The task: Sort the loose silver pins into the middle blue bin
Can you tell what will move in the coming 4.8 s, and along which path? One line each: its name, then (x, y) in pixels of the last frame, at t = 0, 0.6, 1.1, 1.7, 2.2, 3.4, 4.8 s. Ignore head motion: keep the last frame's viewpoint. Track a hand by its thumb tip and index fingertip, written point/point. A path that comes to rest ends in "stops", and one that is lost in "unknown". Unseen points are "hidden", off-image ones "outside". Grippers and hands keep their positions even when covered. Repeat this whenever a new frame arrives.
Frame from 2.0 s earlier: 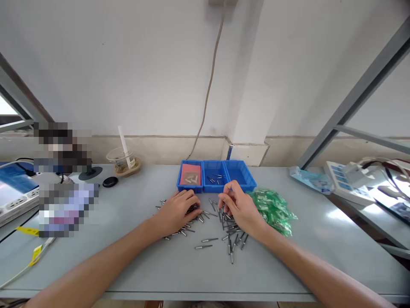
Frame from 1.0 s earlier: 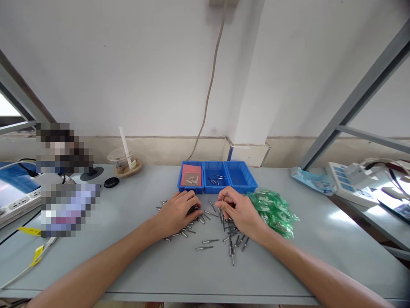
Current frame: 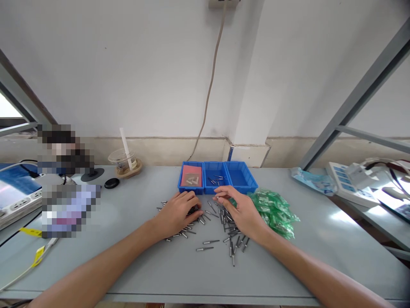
silver metal pin: (217, 197) (218, 194) (220, 196) (220, 196) (221, 195) (219, 192) (224, 184)
right hand: (221, 197)/(215, 193) (222, 194)/(220, 202) (224, 192)/(222, 196) (220, 196)/(227, 200) (220, 196)/(223, 200) (223, 194)/(217, 197) (227, 188)/(225, 195)

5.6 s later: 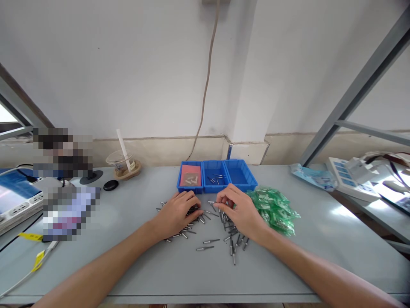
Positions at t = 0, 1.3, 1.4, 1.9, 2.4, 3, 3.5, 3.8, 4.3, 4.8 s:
silver metal pin: (213, 203) (228, 182) (230, 182) (219, 187) (228, 183) (226, 183) hidden hidden hidden hidden
right hand: (217, 202)/(220, 206) (229, 183)/(229, 185) (230, 184)/(232, 188) (223, 189)/(232, 198) (227, 182)/(233, 194) (228, 182)/(230, 193) (227, 182)/(225, 190) (221, 191)/(221, 193) (213, 213)/(215, 207) (214, 210)/(215, 211)

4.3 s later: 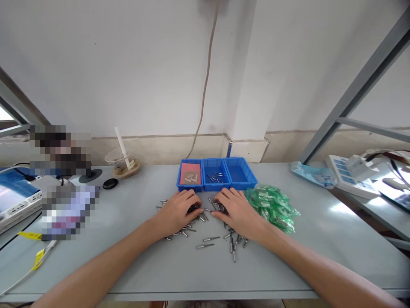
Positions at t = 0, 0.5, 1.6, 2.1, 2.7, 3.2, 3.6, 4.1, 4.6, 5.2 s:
left hand: (202, 209)/(199, 208) (203, 208)/(200, 208) (204, 211)/(201, 208) (199, 204)/(194, 204) (195, 201)/(193, 199) (197, 200)/(193, 200) (200, 203)/(199, 200) stops
right hand: (213, 210)/(215, 204) (214, 208)/(215, 209) (216, 205)/(216, 210) (216, 205)/(218, 207) (217, 205)/(218, 209) (217, 203)/(218, 207) (217, 204)/(219, 209) (221, 194)/(217, 198) (222, 192)/(220, 196) (218, 192)/(218, 197)

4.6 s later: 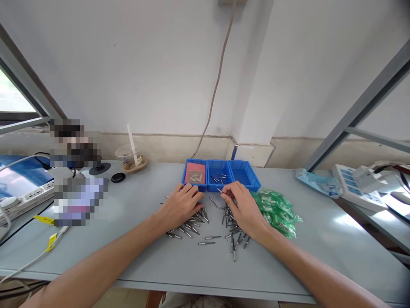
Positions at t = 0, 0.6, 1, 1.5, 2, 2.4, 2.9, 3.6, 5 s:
silver metal pin: (220, 192) (220, 193) (226, 184) (225, 184) (226, 186) (225, 185) (233, 178) (222, 192) (227, 190)
left hand: (203, 204)/(202, 199) (204, 205)/(204, 200) (204, 205)/(202, 200) (196, 199)/(201, 201) (192, 198)/(197, 204) (189, 197)/(194, 204) (187, 198)/(189, 207) (181, 203)/(183, 210) (206, 223)/(209, 206)
right hand: (226, 193)/(223, 196) (223, 192)/(221, 198) (227, 186)/(227, 194) (227, 187)/(224, 194) (228, 186)/(227, 190) (227, 188)/(230, 192) (234, 182)/(232, 188) (228, 193)/(227, 197) (231, 190)/(233, 193)

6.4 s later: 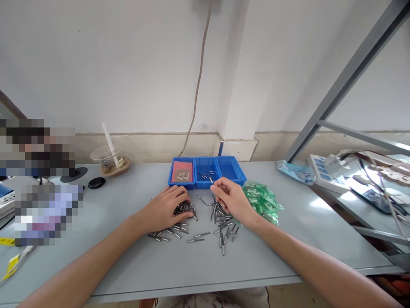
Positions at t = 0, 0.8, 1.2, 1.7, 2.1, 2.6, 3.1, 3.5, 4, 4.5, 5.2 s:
silver metal pin: (201, 199) (201, 199) (201, 199) (203, 199) (212, 192) (204, 193) (206, 185) (209, 180) (209, 188) (217, 177) hidden
right hand: (211, 185)/(215, 192) (215, 183)/(214, 183) (210, 200)/(212, 203) (210, 198)/(211, 203) (213, 192)/(212, 193) (212, 192)/(208, 193) (210, 188)/(207, 191) (212, 184)/(210, 188) (209, 188)/(212, 193) (220, 176)/(219, 185) (213, 201)/(214, 204)

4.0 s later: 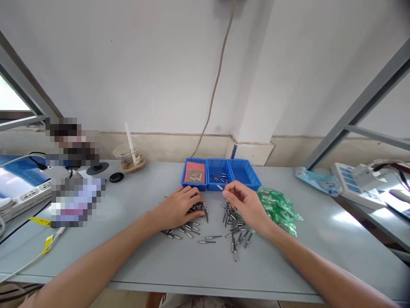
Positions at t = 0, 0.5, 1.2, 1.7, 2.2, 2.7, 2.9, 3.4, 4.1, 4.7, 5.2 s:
silver metal pin: (224, 191) (232, 180) hidden hidden hidden hidden hidden hidden hidden hidden hidden
silver metal pin: hidden hidden (225, 204) (229, 190) (221, 189) (224, 192) (228, 185) (229, 181) (227, 177) hidden hidden
right hand: (223, 191)/(226, 196) (235, 179)/(233, 188) (226, 204)/(227, 207) (232, 187)/(231, 191) (228, 191)/(219, 187) (225, 190)/(228, 195) (230, 183)/(233, 197) (232, 183)/(232, 192) (234, 182)/(231, 179) (214, 218)/(214, 214) (214, 231)/(216, 236)

